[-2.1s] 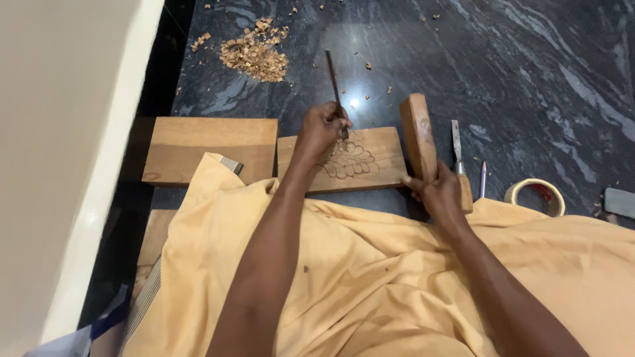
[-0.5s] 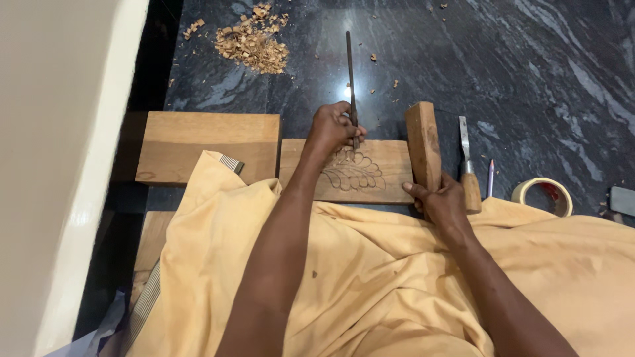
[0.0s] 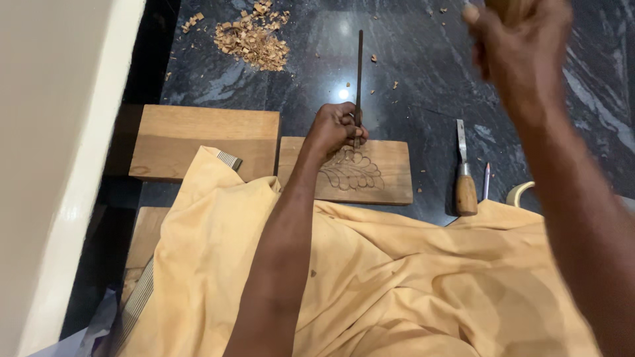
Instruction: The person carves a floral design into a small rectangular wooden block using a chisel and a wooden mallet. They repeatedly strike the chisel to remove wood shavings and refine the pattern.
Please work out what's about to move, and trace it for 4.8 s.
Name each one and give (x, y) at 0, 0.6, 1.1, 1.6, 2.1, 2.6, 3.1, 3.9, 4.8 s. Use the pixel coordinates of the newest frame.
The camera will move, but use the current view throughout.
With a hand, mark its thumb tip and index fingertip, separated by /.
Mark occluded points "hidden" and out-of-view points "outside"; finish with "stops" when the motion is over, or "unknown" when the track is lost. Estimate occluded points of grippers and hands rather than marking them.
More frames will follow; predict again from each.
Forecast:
thin dark metal chisel: (359, 88) (365, 97) (359, 91) (380, 102) (400, 116) (408, 123) (390, 98) (414, 127) (423, 149)
long wooden mallet: (513, 10) (441, 10) (514, 123) (482, 152) (554, 65) (533, 72) (503, 160) (597, 120) (501, 153)
left hand: (360, 130)/(364, 122) (365, 137)/(367, 130) (370, 130)/(372, 124) (373, 138)/(377, 134) (379, 150)/(381, 149) (381, 156)/(380, 155) (382, 137)/(386, 133) (376, 158)/(384, 160) (377, 167)/(383, 172)
right hand: (467, 23)/(487, 8) (443, 29)/outside (476, 167)/(499, 154) (454, 193)/(470, 179) (504, 108)/(548, 76) (488, 133)/(518, 98) (469, 196)/(482, 192) (529, 171)/(569, 172) (482, 200)/(515, 164)

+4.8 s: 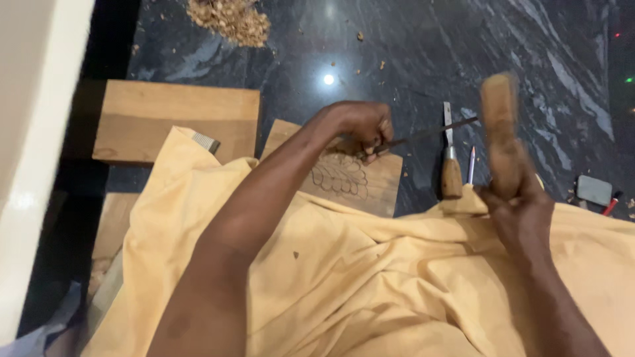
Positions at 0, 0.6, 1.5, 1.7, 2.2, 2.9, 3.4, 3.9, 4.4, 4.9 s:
thin dark metal chisel: (421, 134) (410, 104) (413, 111) (411, 114) (416, 121) (373, 60) (285, 115) (318, 124) (349, 141) (331, 136)
long wooden mallet: (502, 139) (530, 145) (513, 149) (521, 147) (573, 117) (524, 151) (509, 157) (503, 159) (616, 91) (534, 114)
left hand: (372, 152)/(379, 157) (381, 139)/(387, 141) (380, 137)/(387, 142) (378, 140)/(383, 144) (377, 146)/(382, 151) (381, 93)/(389, 91) (311, 109)/(320, 113) (343, 128)/(350, 126) (367, 144)/(373, 146) (347, 139)/(354, 128)
right hand: (480, 187)/(515, 151) (486, 188)/(505, 180) (474, 193)/(496, 175) (480, 192)/(502, 177) (503, 163)/(538, 148) (475, 193)/(496, 184) (466, 200)/(485, 184) (465, 205)/(488, 174) (516, 134)/(634, 67) (488, 177)/(553, 124)

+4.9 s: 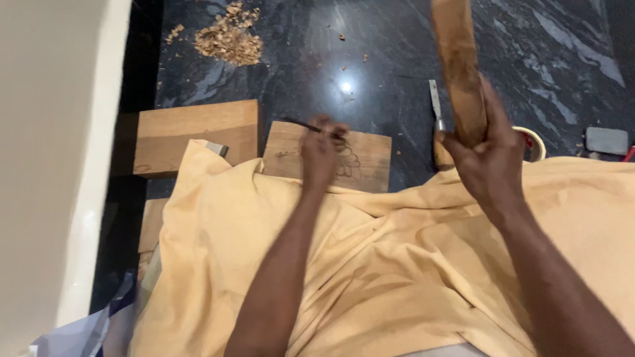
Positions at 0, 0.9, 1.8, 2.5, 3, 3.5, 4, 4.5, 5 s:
thin dark metal chisel: (313, 128) (301, 121) (325, 125) (289, 120) (306, 118) (338, 134) (262, 116) (270, 115) (288, 52)
long wooden mallet: (460, 69) (450, 109) (488, 21) (455, 111) (438, 117) (455, 62) (451, 100) (398, 102) (388, 104)
small wooden block with floral carving: (326, 157) (326, 157) (326, 157) (326, 157) (326, 157) (326, 157) (326, 157) (322, 144) (315, 145)
left hand: (327, 128)/(332, 117) (319, 121)/(324, 110) (335, 130)/(338, 115) (309, 118)/(310, 107) (324, 120)/(328, 113) (347, 131)/(349, 125) (280, 110)/(287, 103) (291, 107)/(284, 100) (306, 56)/(312, 52)
right hand: (438, 134)/(476, 74) (433, 162)/(463, 113) (424, 71)/(428, 13) (435, 167)/(452, 144) (425, 169)/(446, 135) (443, 123)/(488, 59) (417, 151)/(435, 142) (371, 140)/(386, 139) (368, 140)/(385, 139)

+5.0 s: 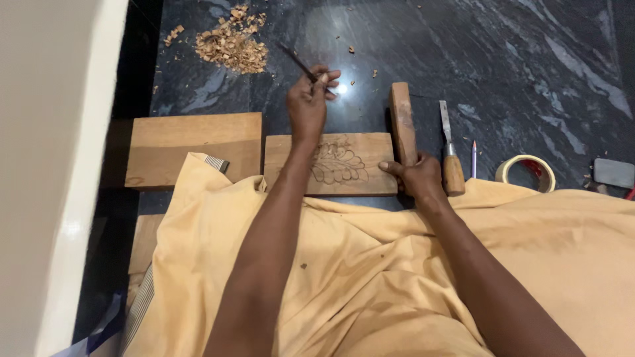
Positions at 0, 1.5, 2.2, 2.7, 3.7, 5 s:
thin dark metal chisel: (307, 70) (346, 86) (356, 91) (366, 105) (377, 101) (404, 127)
long wooden mallet: (405, 129) (437, 93) (422, 62) (412, 40) (423, 158) (549, 82)
left hand: (325, 76)/(332, 72) (349, 133)/(353, 124) (353, 138)/(358, 130) (354, 154)/(360, 147) (369, 144)/(375, 139) (370, 159)/(373, 159)
right hand: (381, 165)/(398, 164) (408, 137)/(431, 132) (439, 23)/outside (439, 85)/(441, 31) (407, 196)/(418, 181) (484, 146)/(510, 128)

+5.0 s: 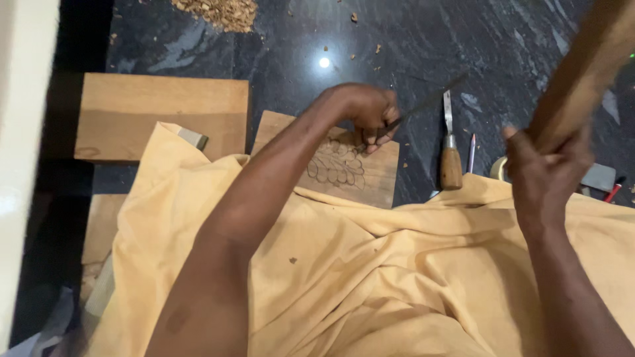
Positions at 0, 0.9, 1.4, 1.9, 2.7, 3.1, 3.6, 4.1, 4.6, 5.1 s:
thin dark metal chisel: (414, 111) (379, 80) (383, 82) (394, 94) (300, 29) (314, 45) (310, 50) (368, 36) (389, 43) (392, 41)
long wooden mallet: (579, 74) (487, 130) (542, 81) (510, 47) (418, 133) (411, 74) (422, 64) (474, 120) (464, 118) (469, 114)
small wooden block with floral carving: (325, 160) (325, 160) (325, 160) (325, 160) (339, 153) (340, 120) (349, 122) (344, 125) stops
left hand: (374, 143)/(378, 144) (367, 121)/(375, 120) (367, 126)/(374, 126) (366, 134)/(372, 135) (324, 51)/(327, 43) (329, 59)/(330, 53) (325, 70)/(327, 64) (367, 77)/(375, 63) (369, 90)/(381, 81) (369, 89)/(381, 83)
right hand: (498, 138)/(527, 121) (460, 175)/(480, 151) (485, 143)/(512, 126) (477, 99)/(509, 44) (389, 171)/(405, 167) (390, 116)/(406, 98) (402, 109)/(421, 97) (449, 166)/(463, 156) (441, 162)/(458, 153) (446, 159)/(462, 150)

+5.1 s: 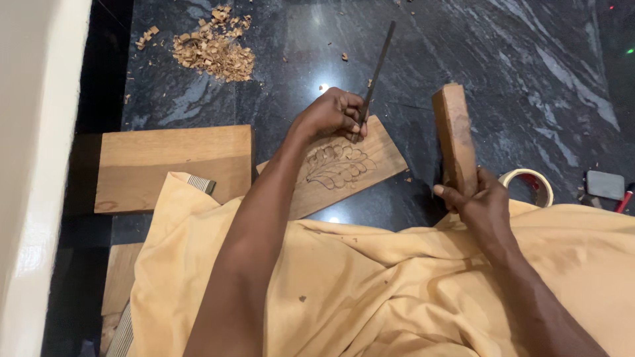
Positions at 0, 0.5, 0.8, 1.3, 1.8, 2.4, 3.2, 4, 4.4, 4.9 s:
thin dark metal chisel: (374, 81) (387, 94) (392, 94) (333, 67) (354, 80) (360, 84) (295, 79) (323, 113) (328, 119) (334, 119)
long wooden mallet: (456, 144) (465, 41) (476, 38) (494, 137) (449, 150) (473, 75) (484, 156) (466, 156) stops
left hand: (357, 127)/(368, 119) (357, 135)/(368, 132) (359, 135)/(369, 133) (347, 116)/(354, 105) (351, 118)/(357, 116) (353, 122)/(359, 119) (329, 106)/(330, 97) (344, 121)/(351, 123) (348, 124)/(355, 126) (351, 125)/(357, 128)
right hand: (439, 189)/(455, 178) (479, 99)/(492, 41) (473, 98)/(499, 46) (467, 179)/(483, 164) (433, 193)/(450, 170) (447, 139)/(479, 100) (466, 201)/(482, 174) (448, 204)/(464, 177) (446, 203)/(460, 178) (446, 202)/(463, 173)

